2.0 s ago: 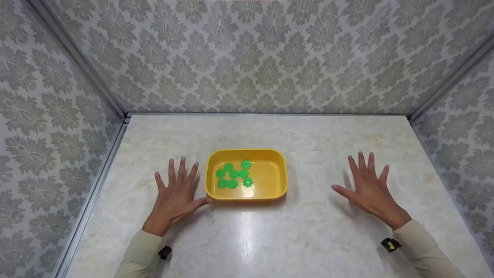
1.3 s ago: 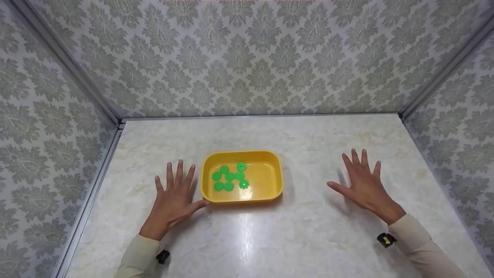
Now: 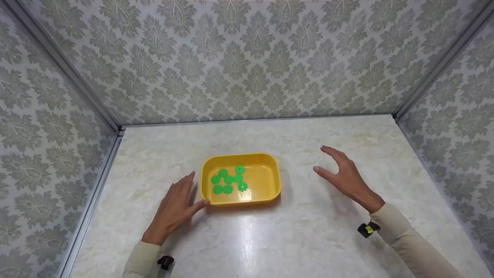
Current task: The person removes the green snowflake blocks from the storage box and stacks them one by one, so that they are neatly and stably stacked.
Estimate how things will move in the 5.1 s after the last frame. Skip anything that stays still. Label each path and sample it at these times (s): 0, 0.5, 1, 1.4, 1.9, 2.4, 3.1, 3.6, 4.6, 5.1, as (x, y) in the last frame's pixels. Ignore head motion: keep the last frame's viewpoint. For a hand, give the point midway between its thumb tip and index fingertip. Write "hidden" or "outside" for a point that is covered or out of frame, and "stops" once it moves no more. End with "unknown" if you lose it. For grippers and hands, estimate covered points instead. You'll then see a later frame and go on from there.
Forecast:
left hand: (197, 185) (202, 187) (203, 186) (206, 183) stops
right hand: (313, 156) (301, 156) (289, 155) (280, 157) (267, 163) (254, 170) (238, 176) (239, 185) (243, 186) (239, 187)

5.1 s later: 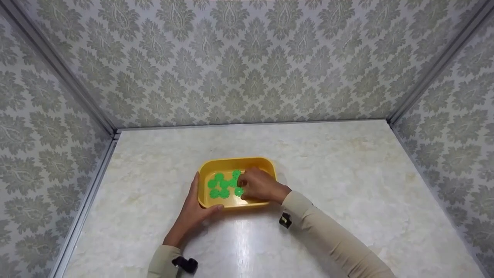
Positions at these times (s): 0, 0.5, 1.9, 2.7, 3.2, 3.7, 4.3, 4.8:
green snowflake block: (239, 192) (238, 193) (238, 189) (255, 177) (264, 175) (274, 172) (286, 173) (293, 175)
right hand: (236, 191) (235, 192) (235, 186) (251, 174) (261, 173) (271, 170) (283, 170) (290, 172)

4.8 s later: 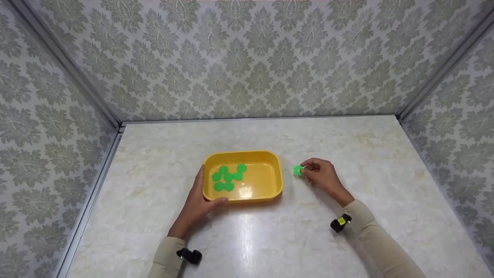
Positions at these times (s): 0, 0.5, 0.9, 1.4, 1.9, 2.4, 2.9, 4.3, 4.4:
right hand: (295, 167) (298, 168) (298, 166) (298, 167) (298, 163) (288, 156) (274, 156) (249, 163) (246, 164)

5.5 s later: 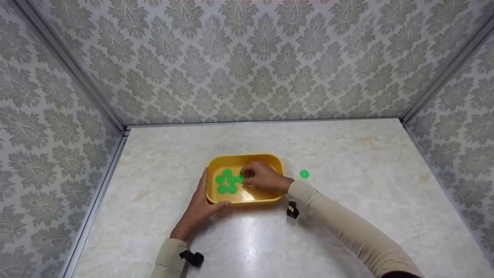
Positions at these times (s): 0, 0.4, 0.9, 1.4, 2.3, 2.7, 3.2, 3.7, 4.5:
green snowflake block: (240, 179) (240, 179) (241, 181) (242, 182) (250, 177) (260, 172) (270, 171) (281, 168) (297, 168)
right hand: (237, 177) (237, 178) (237, 180) (239, 182) (246, 178) (254, 174) (264, 172) (274, 168) (291, 167)

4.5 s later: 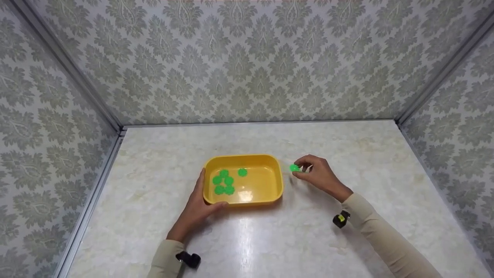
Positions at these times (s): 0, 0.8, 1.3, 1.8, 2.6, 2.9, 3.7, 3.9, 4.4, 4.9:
right hand: (288, 168) (296, 172) (295, 173) (295, 173) (295, 173) (296, 172) (294, 172) (294, 171) (287, 175) (278, 174)

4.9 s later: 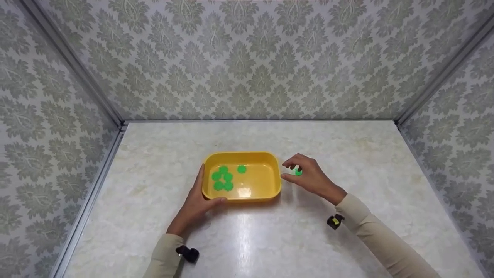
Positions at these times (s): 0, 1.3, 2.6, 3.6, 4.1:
right hand: (276, 171) (246, 169) (237, 171) stops

